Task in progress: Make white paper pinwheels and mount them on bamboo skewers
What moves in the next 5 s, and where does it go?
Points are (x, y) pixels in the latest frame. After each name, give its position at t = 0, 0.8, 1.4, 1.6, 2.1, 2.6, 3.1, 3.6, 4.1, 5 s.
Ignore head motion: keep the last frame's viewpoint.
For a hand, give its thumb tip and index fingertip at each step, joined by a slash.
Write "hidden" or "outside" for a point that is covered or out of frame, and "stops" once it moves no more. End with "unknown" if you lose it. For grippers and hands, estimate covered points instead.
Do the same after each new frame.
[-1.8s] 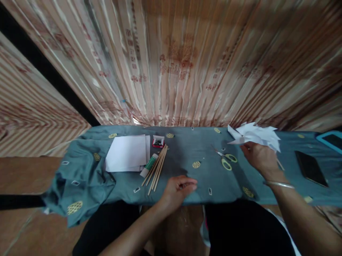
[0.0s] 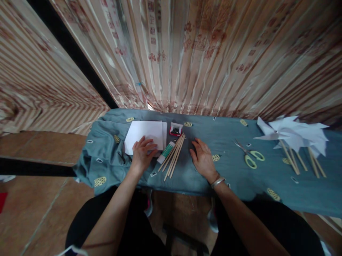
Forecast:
square sheet of white paper: (144, 137) (144, 137) (145, 137) (139, 133) (226, 138) (222, 167) (217, 163) stops
left hand: (155, 150)/(157, 146) (150, 143)/(151, 142) (141, 139)/(139, 138) (124, 129)/(122, 130) (218, 156)/(217, 153) (206, 179)/(210, 174) (212, 187)/(222, 178) (209, 192)/(216, 176) stops
right hand: (191, 150)/(191, 142) (191, 150)/(190, 142) (191, 150)/(191, 143) (191, 149)/(190, 143) (237, 166)/(252, 143) (237, 186)/(228, 181) (228, 166)/(226, 158) (227, 166)/(224, 157) (226, 165)/(223, 157) (219, 170)/(223, 157)

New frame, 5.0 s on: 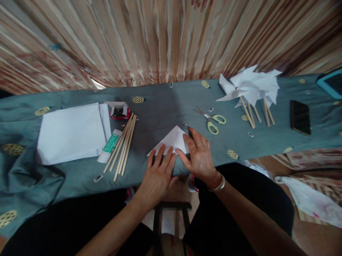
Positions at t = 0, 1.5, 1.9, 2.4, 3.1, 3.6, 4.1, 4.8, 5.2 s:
square sheet of white paper: (174, 143) (181, 142) (167, 148) (173, 157) (176, 155) (169, 146) (165, 144) stops
left hand: (174, 173)/(177, 155) (165, 161)/(157, 140) (169, 168)/(177, 164) (170, 175)/(174, 173) (160, 170)/(168, 163) (155, 159)/(159, 159) (169, 166)/(177, 152) (180, 172)/(174, 148) (180, 172)/(174, 148)
right hand: (178, 150)/(182, 134) (201, 148)/(199, 148) (182, 169)/(181, 167) (194, 158)/(178, 148) (193, 168)/(182, 161) (184, 147)/(184, 149) (179, 138)/(181, 141) (179, 138)/(182, 139) (179, 137)/(182, 138)

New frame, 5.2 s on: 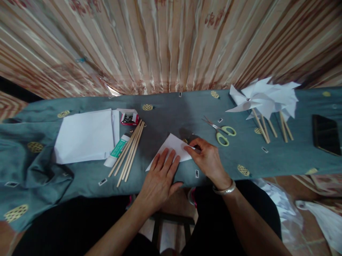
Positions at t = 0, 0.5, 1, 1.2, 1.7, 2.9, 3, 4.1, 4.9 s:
square sheet of white paper: (170, 151) (170, 151) (172, 151) (172, 152) (175, 153) (174, 153) (175, 153) (172, 151) (157, 138)
left hand: (184, 184)/(179, 158) (183, 183)/(179, 157) (183, 183)/(179, 158) (182, 183)/(179, 158) (164, 189)/(160, 165) (154, 176)/(153, 157) (155, 177)/(152, 157) (149, 160)/(144, 169) (140, 150)/(143, 146)
right hand: (186, 146)/(188, 148) (185, 147)/(188, 147) (182, 159)/(187, 142) (186, 159)/(192, 141) (203, 154)/(204, 141) (198, 159)/(195, 153) (203, 159)/(198, 158) (215, 149)/(199, 138) (227, 133)/(228, 122)

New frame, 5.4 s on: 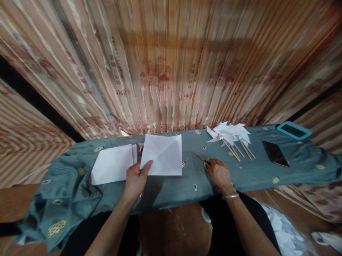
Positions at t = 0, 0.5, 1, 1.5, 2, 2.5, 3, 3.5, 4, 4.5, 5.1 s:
square sheet of white paper: (162, 154) (157, 150) (151, 144) (159, 148) (158, 149) (158, 149) (159, 150) (159, 150) (159, 150) (163, 153) (163, 152)
scissors with light green handles: (205, 162) (198, 169) (179, 178) stops
left hand: (153, 160)/(154, 162) (146, 158)/(149, 158) (142, 153)/(142, 155) (150, 157)/(149, 159) (151, 157)/(149, 161) (150, 158)/(149, 162) (150, 158)/(149, 161) (150, 158)/(149, 161) (151, 158)/(150, 160) (155, 161)/(153, 163) (155, 160)/(152, 163)
right hand: (210, 165)/(208, 161) (202, 174)/(200, 168) (181, 183)/(171, 175) (181, 189)/(172, 180) (180, 189)/(172, 180) (181, 192)/(172, 182) (181, 193)/(173, 184) (181, 190)/(173, 184) (180, 190)/(175, 184) stops

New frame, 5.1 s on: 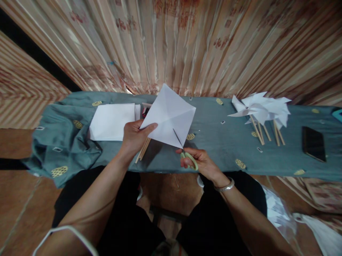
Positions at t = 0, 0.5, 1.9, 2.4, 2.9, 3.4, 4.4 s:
square sheet of white paper: (169, 117) (172, 121) (173, 123) (163, 115) (185, 150) (190, 125) (151, 110)
scissors with light green handles: (184, 151) (185, 151) (186, 152) (214, 145) (206, 140) (210, 133) (184, 157)
left hand: (158, 125)/(155, 128) (161, 128)/(158, 129) (162, 129)/(160, 129) (153, 123)/(151, 124) (174, 146)/(171, 146) (191, 155)/(185, 135) (141, 112)/(140, 107)
right hand: (183, 161)/(177, 153) (184, 159)/(177, 147) (182, 159)/(177, 149) (211, 151)/(203, 144) (199, 148)/(202, 136) (201, 135)/(205, 128) (181, 163)/(177, 162)

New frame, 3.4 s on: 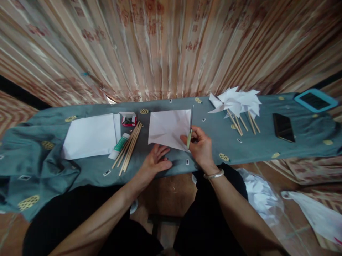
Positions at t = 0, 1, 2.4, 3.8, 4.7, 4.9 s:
square sheet of white paper: (170, 129) (125, 120) (138, 125) (145, 129) (147, 131) (150, 132)
scissors with light green handles: (190, 134) (166, 163) (165, 159) stops
left hand: (170, 160)/(166, 140) (114, 125)/(114, 119) (127, 129)/(127, 126) (134, 133)/(135, 131) (136, 134)/(137, 132) (139, 135)/(140, 133)
right hand: (181, 137)/(185, 129) (162, 170)/(161, 168) (160, 171)/(161, 166) (159, 170)/(161, 165) (159, 168)/(161, 165) (160, 167)/(160, 164)

